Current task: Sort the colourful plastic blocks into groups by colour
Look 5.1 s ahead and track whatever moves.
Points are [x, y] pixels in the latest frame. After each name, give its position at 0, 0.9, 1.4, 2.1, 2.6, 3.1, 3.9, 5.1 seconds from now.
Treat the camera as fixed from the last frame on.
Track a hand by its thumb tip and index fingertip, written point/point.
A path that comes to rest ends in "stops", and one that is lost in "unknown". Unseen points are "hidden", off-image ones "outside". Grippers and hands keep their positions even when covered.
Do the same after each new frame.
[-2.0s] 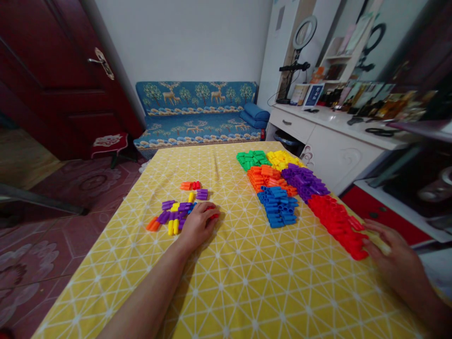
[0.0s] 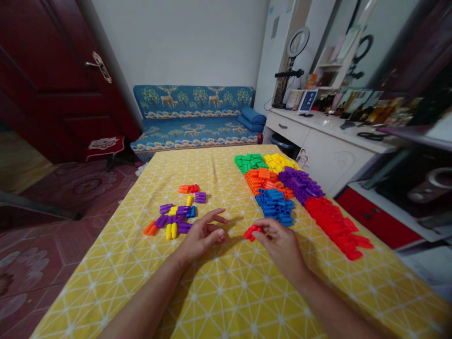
red plastic block: [251, 232] [364, 234] hidden hidden hidden hidden hidden hidden
red plastic block: [194, 188] [194, 188] [194, 188] [211, 198] [209, 203] [215, 200] stops
orange plastic block: [184, 189] [184, 189] [184, 189] [194, 201] [203, 211] stops
blue plastic block: [191, 212] [191, 212] hidden hidden [191, 214] [192, 217] [196, 222] [196, 222]
purple plastic block: [200, 198] [200, 198] [200, 198] [207, 207] [208, 223] [222, 209] [232, 213] [223, 213]
purple plastic block: [166, 209] [166, 209] [166, 209] [166, 209] [182, 205] [203, 202] [204, 204] [194, 201]
left hand: [224, 231]/[225, 212] [220, 225]/[222, 212] [196, 210]/[200, 200] [213, 213]/[219, 200] [198, 237]/[188, 207] [205, 206]/[207, 198] [206, 204]/[208, 208] [194, 200]/[197, 203]
right hand: [257, 229]/[255, 227] [369, 228]/[371, 230] [221, 227]/[219, 210] [220, 215]/[218, 197] [217, 223]/[208, 204] [219, 210]/[216, 206] [222, 208]/[223, 200] [227, 219]/[219, 209]

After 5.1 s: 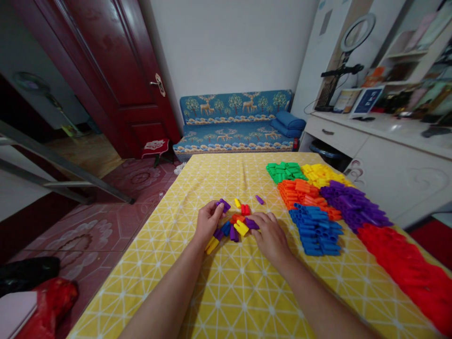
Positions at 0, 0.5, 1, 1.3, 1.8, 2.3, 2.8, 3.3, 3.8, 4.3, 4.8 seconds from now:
yellow plastic block: [242, 228] [242, 228] [242, 228] [242, 228] [242, 228] [242, 228] [242, 236] [247, 232] [252, 219] [307, 169] hidden
purple plastic block: [251, 223] [316, 190] [349, 186] hidden hidden hidden hidden hidden hidden hidden hidden
purple plastic block: hidden hidden hidden hidden [232, 221] [256, 227] [257, 224] stops
purple plastic block: [234, 234] [234, 234] [234, 234] [234, 234] [234, 234] [233, 232] [228, 220] [228, 223] [229, 220] [233, 226] [234, 226]
left hand: [224, 204]/[226, 207] [224, 205]/[226, 209] [225, 205]/[227, 208] [227, 206]/[229, 212] [235, 218]/[234, 224] [234, 240]/[243, 222] [229, 212]/[234, 213] [230, 212]/[228, 223] [225, 213]/[234, 213] [223, 220]/[236, 219] [232, 228]/[238, 221]
right hand: [256, 230]/[247, 218] [308, 193]/[310, 184] [340, 182]/[348, 184] [301, 190]/[297, 186] [239, 222]/[236, 207] [253, 226]/[250, 216] [248, 226]/[244, 218] [250, 232]/[244, 224] [257, 221]/[257, 209] [307, 175]/[310, 167] [278, 203]/[276, 191]

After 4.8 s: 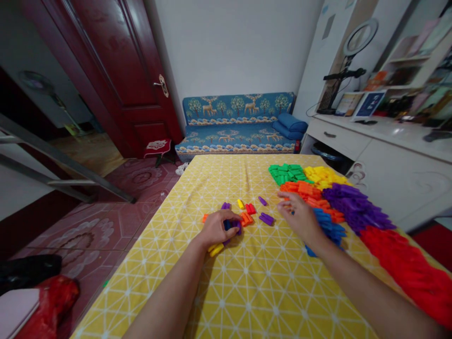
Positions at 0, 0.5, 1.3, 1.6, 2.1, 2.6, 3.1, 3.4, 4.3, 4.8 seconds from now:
red plastic block: [250, 208] [250, 208] [250, 208] [250, 208] [250, 208] [250, 208] [247, 210] hidden hidden [254, 233]
orange plastic block: [246, 219] [243, 229] [265, 217] [322, 195] [315, 193] hidden hidden hidden hidden hidden
narrow yellow block: [241, 203] [241, 203] [241, 203] [241, 203] [241, 203] [241, 203] [240, 204] [231, 210] [234, 223] [234, 223]
blue plastic block: [228, 225] hidden hidden hidden hidden [224, 240] stops
purple plastic block: [226, 206] [226, 206] [226, 206] [226, 206] [226, 206] [226, 206] [228, 210] [222, 216] [231, 227] [232, 230]
purple plastic block: [237, 227] [236, 236] [236, 236] [236, 236] [236, 236] [235, 231] hidden hidden hidden hidden
left hand: [236, 228]/[242, 221] [233, 227]/[238, 227] [237, 226]/[240, 224] [236, 225]/[240, 224] [236, 224]/[239, 223] [214, 203]/[216, 198] [232, 217]/[232, 204] [235, 219]/[234, 208] [230, 214]/[231, 215] [232, 215]/[232, 219]
right hand: [281, 204]/[279, 193] [248, 238]/[240, 229] [270, 220]/[267, 213] [324, 198]/[326, 192] [321, 199]/[316, 194] [234, 240]/[238, 212] [243, 216]/[239, 201] [231, 225]/[226, 215] unknown

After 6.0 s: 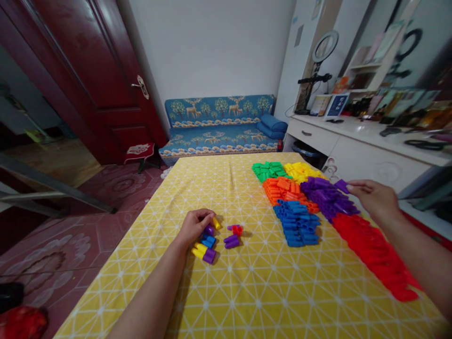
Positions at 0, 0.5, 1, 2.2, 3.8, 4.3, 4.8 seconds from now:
red plastic block: [237, 230] [237, 230] [237, 230] [247, 226] [402, 266] hidden hidden
purple plastic block: [232, 242] [232, 242] [232, 242] [232, 242] [232, 242] [232, 242] [218, 244]
right hand: [346, 187]/[347, 183] [341, 189]/[344, 188] [344, 184]/[346, 186] [243, 223]/[236, 209] [405, 275]/[399, 260] [360, 256]/[351, 247] [215, 254]/[212, 227]

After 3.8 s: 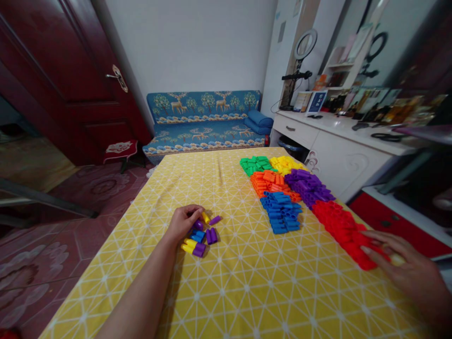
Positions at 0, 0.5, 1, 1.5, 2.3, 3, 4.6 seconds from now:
purple plastic block: [212, 236] [212, 236] [207, 237] [222, 224] [225, 213] [226, 211] [327, 187]
purple plastic block: [199, 225] [199, 225] hidden hidden [218, 214] [206, 214] [204, 217]
left hand: [204, 210]/[205, 212] [204, 209]/[205, 212] [203, 209]/[205, 212] [209, 214]/[211, 212] [220, 218]/[222, 210] [215, 213]/[215, 211] [214, 214]/[216, 214]
right hand: [370, 249]/[365, 237] [334, 236]/[326, 228] [205, 247]/[201, 221] [221, 211]/[222, 220] [226, 210]/[225, 208] [221, 213]/[221, 211] [332, 182]/[333, 184]

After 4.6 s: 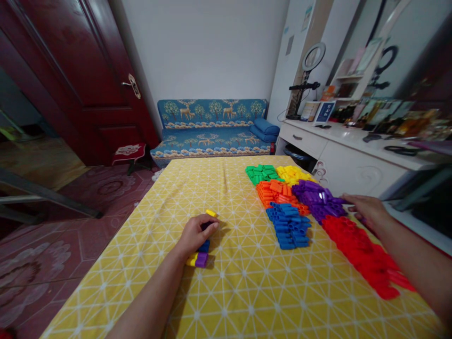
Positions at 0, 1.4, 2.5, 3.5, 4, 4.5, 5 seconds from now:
orange plastic block: hidden hidden [211, 212] [204, 216] stops
yellow plastic block: [192, 259] [192, 259] [216, 225] [198, 218] hidden hidden hidden
purple plastic block: [202, 260] [202, 260] hidden [209, 224] [209, 233] stops
left hand: [218, 224]/[220, 224] [207, 214]/[212, 217] [197, 209]/[199, 208] [206, 216]/[203, 213] [199, 211]/[201, 214] [205, 225]/[210, 216] [209, 214]/[202, 214]

